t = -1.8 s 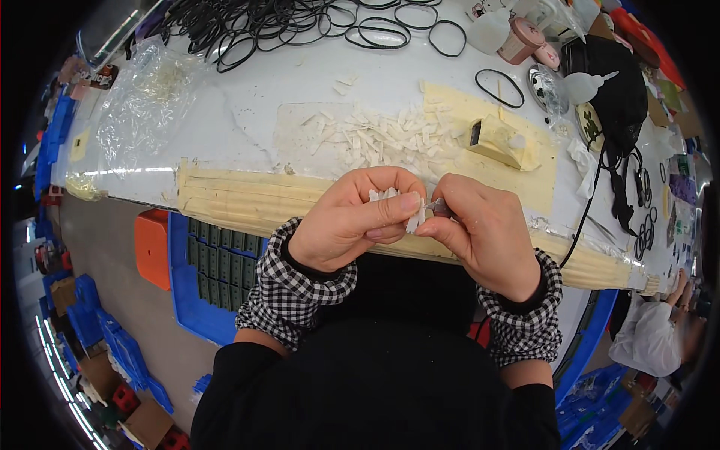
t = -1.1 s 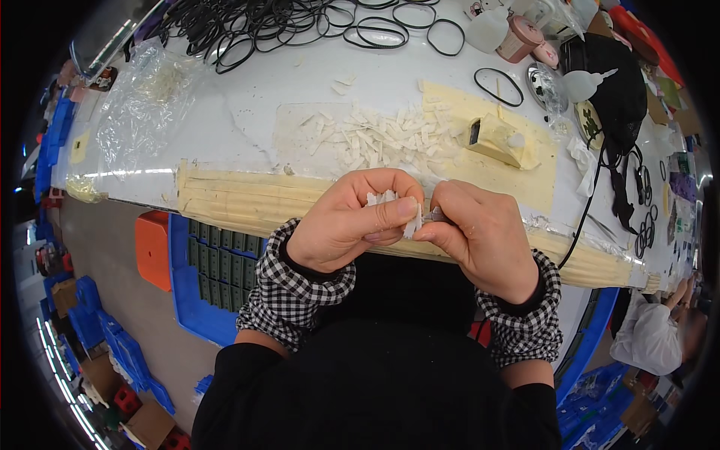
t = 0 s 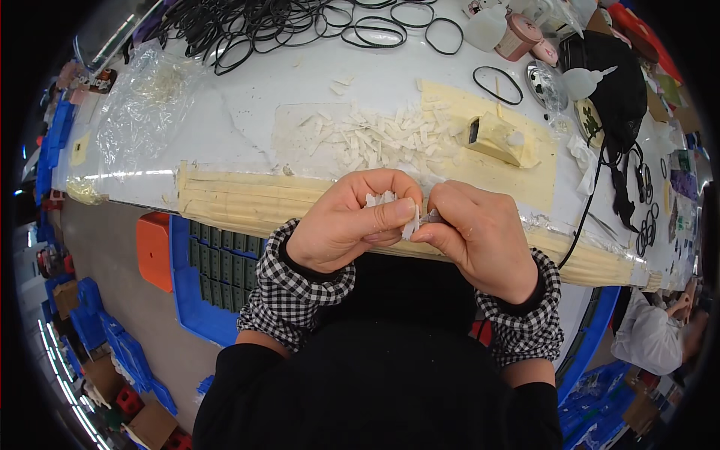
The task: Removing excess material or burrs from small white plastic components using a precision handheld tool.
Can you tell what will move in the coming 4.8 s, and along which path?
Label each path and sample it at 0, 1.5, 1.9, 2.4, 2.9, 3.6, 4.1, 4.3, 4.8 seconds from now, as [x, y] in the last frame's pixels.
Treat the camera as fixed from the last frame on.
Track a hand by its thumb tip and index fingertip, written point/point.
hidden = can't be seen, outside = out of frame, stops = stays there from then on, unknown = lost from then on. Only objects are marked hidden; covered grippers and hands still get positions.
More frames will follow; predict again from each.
small metal trimming knife: [434, 216] [435, 206] [433, 206] [431, 208] [431, 211] [447, 219] [440, 193] [460, 192] [451, 198]
handful of white plastic pieces: [380, 200] [379, 190] [376, 192] [375, 193] [374, 194] [358, 183] [349, 193] [357, 180] [374, 190]
small white plastic piece: [415, 219] [412, 206] [411, 209] [410, 209] [411, 209] [395, 189] hidden hidden hidden
small white plastic piece: hidden hidden hidden hidden hidden hidden hidden [438, 183] [414, 198]
left hand: [409, 201]/[412, 214] [400, 171]/[412, 203] [404, 175]/[415, 203] [404, 178]/[414, 202] [405, 179]/[412, 205] [386, 160]/[403, 183] [353, 151]/[371, 160] [387, 167]/[400, 169] [399, 177]/[410, 199]
right hand: [409, 237]/[439, 219] [408, 221]/[450, 210] [406, 222]/[447, 210] [406, 224]/[446, 211] [406, 227]/[446, 213] [422, 225]/[447, 214] [435, 197]/[441, 185] [445, 190]/[453, 177] [414, 222]/[444, 203]

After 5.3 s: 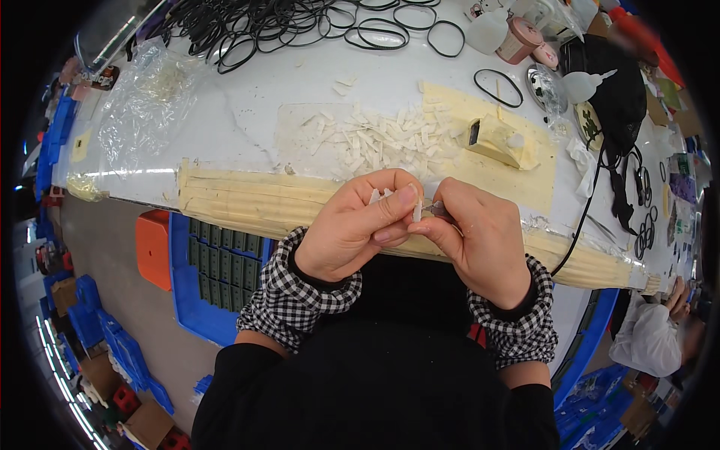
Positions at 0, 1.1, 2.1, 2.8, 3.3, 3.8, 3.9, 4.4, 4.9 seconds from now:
small metal trimming knife: [438, 208] [432, 214] [433, 215] [435, 214] [434, 215] [445, 222] [450, 224] [429, 212] [446, 194]
handful of white plastic pieces: [379, 197] [371, 196] [375, 198] [375, 198] [372, 198] [370, 197] [362, 194] [345, 186] [343, 192]
right hand: [410, 226]/[444, 214] [409, 229]/[441, 216] [407, 233]/[441, 218] [408, 233]/[441, 217] [408, 233]/[438, 218] [411, 238]/[435, 225] [416, 237]/[439, 223] [426, 215]/[425, 201] [444, 197]/[445, 185]

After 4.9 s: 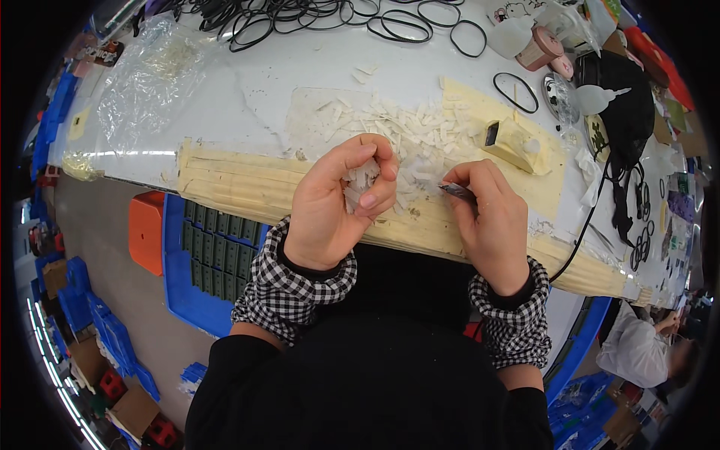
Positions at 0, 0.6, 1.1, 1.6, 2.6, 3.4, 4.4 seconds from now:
small metal trimming knife: [459, 192] [470, 194] [458, 209] [449, 213] hidden [471, 213] [449, 220]
handful of white plastic pieces: [360, 182] [363, 171] [390, 187] [390, 191] [387, 189] [378, 186] [393, 198]
small white plastic piece: hidden [438, 182] [427, 208] [427, 213] [424, 212] [430, 197] [432, 224]
left hand: [362, 145]/[386, 152] [395, 156]/[409, 162] [420, 174]/[426, 203] [422, 181]/[419, 208] [422, 181]/[420, 205] [413, 174]/[421, 190] [426, 191]/[425, 215]
right hand: [456, 195]/[459, 183] [443, 192]/[457, 182] [423, 229]/[455, 213] [422, 226]/[452, 214] unknown

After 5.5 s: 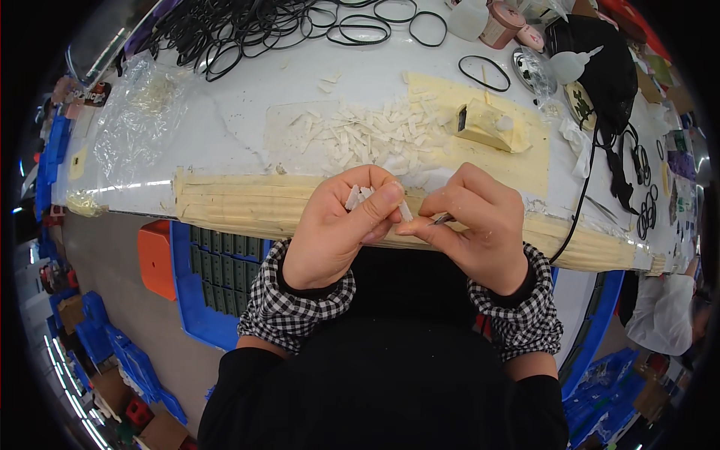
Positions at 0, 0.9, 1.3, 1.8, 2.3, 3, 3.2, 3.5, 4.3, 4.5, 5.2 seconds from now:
small metal trimming knife: [443, 218] [462, 196] [448, 228] [470, 218] [489, 208] [481, 212] [479, 213] [478, 215] [462, 183] [475, 179] [433, 178]
small white plastic piece: [405, 210] [410, 187] hidden hidden hidden hidden hidden hidden hidden hidden hidden
left hand: [390, 185]/[398, 198] [384, 174]/[400, 202] [343, 153]/[359, 168] [147, 122]/[157, 110] [164, 86]/[162, 79] [318, 81]/[311, 61] [368, 124]/[361, 92] [378, 156]/[391, 131] [397, 157]/[417, 147] [398, 157]/[419, 145] [391, 152]/[409, 162]
right hand: [413, 225]/[432, 211] [425, 191]/[425, 188] [410, 200]/[408, 185] [419, 187]/[419, 181] [451, 188]/[451, 183] [448, 196]/[450, 193] [447, 196]/[448, 194] [448, 198]/[450, 196] [433, 174]/[433, 160] [436, 170]/[443, 165] [403, 196]/[430, 180]

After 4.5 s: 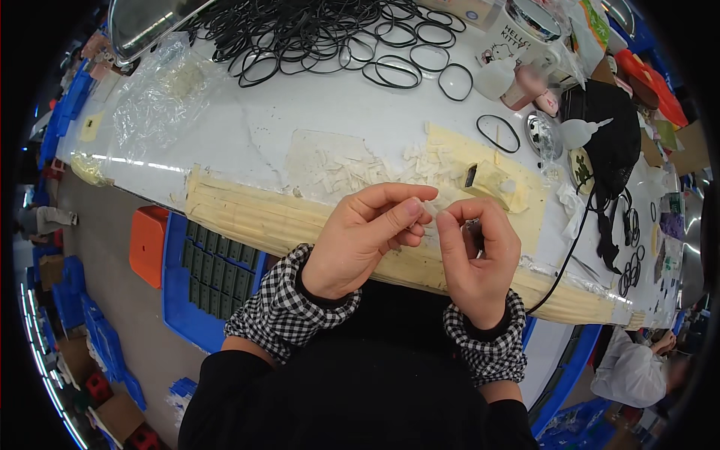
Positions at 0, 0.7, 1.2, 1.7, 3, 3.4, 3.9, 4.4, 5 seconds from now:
small metal trimming knife: [475, 234] [438, 228] [432, 233] [431, 233] [425, 236] [447, 232] [440, 253] [438, 271] [431, 234]
small white plastic piece: [432, 209] [417, 216] [416, 232] [414, 235] [411, 238] [404, 214] [416, 207] [422, 216] [412, 232]
left hand: [411, 204]/[430, 195] [406, 199]/[420, 210] [408, 212]/[412, 222] [406, 213]/[412, 224] [406, 217]/[407, 229] [396, 197]/[406, 206] [395, 186]/[409, 193] [402, 198]/[418, 211] [405, 205]/[409, 228]
right hand: [442, 220]/[449, 218] [409, 240]/[435, 229] [407, 243]/[439, 235] [406, 247]/[437, 236] [404, 251]/[440, 239] [415, 237]/[441, 231] [417, 224]/[433, 217] [426, 237]/[437, 224] [400, 250]/[435, 237]

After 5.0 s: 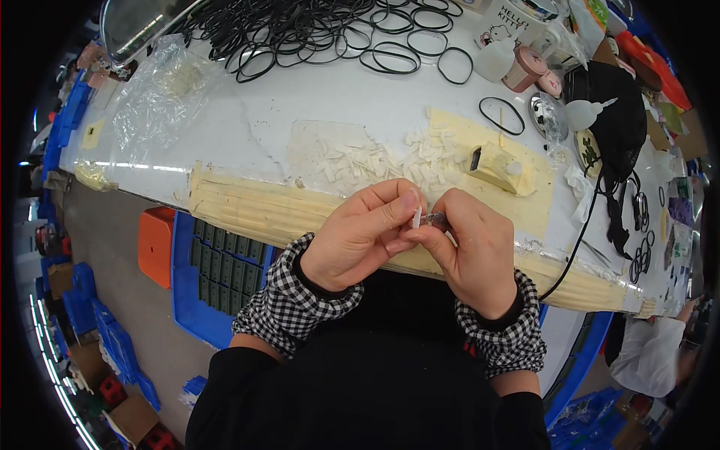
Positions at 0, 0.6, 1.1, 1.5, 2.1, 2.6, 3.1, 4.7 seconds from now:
small metal trimming knife: [436, 219] [433, 221] [433, 223] [430, 224] [469, 218] [470, 213] [462, 225] [427, 228]
small white plastic piece: [416, 217] [414, 221] [414, 222] [412, 221] [373, 180] [379, 198] hidden hidden
small white plastic piece: hidden hidden hidden hidden hidden [437, 205] [417, 199] [411, 227]
left hand: [408, 190]/[414, 213] [408, 195]/[412, 217] [406, 195]/[409, 216] [404, 197]/[410, 213] [363, 163]/[384, 167] [406, 199]/[418, 187] [406, 201]/[414, 199] [406, 204]/[412, 212]
right hand: [406, 236]/[441, 222] [405, 236]/[437, 224] [404, 238]/[438, 226] [403, 237]/[439, 227] [457, 219]/[461, 213] [448, 211]/[454, 204] [426, 219]/[432, 207] [400, 245]/[432, 227]

